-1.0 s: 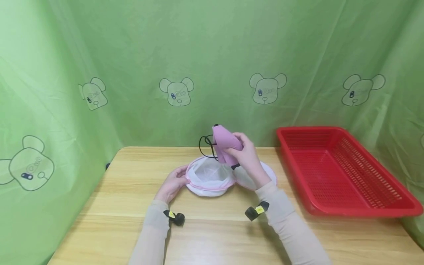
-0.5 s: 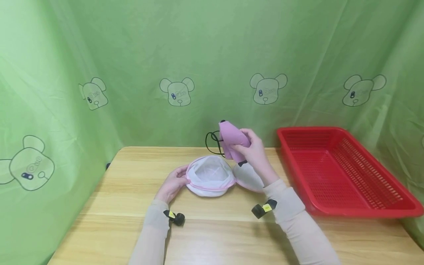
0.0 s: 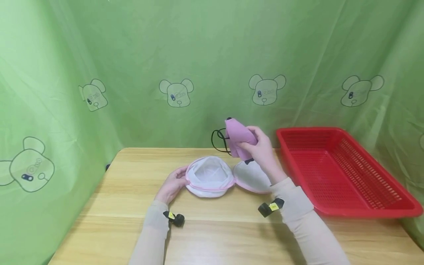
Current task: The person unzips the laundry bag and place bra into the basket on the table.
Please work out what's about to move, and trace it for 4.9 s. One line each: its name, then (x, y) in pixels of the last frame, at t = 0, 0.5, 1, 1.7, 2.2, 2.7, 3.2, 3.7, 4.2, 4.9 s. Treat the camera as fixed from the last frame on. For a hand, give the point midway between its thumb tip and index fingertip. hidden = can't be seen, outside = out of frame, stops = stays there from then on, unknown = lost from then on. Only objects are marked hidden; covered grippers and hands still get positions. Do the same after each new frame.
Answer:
pink bra with black straps: (239, 138) (249, 136) (260, 136) (278, 136) (288, 136) (297, 137) (302, 134) (309, 134) (312, 133) (317, 135)
right hand: (251, 136) (261, 133) (271, 132) (288, 132) (299, 133) (306, 134) (311, 132) (317, 132) (321, 131) (327, 134)

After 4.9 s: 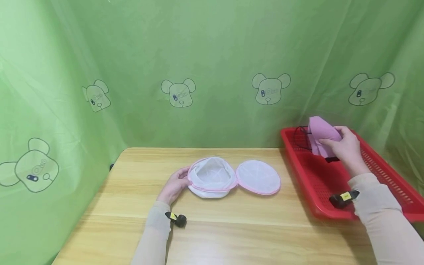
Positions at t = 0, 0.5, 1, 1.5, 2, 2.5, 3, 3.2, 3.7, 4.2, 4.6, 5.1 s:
pink bra with black straps: (323, 135) (325, 139) (325, 142) (324, 147) (323, 152) (321, 157) (319, 161) (318, 163) (317, 165) (317, 165) (319, 166) (320, 167)
right hand: (334, 134) (337, 137) (337, 140) (336, 144) (335, 149) (334, 153) (332, 156) (331, 157) (329, 158) (327, 158) (328, 156) (331, 148)

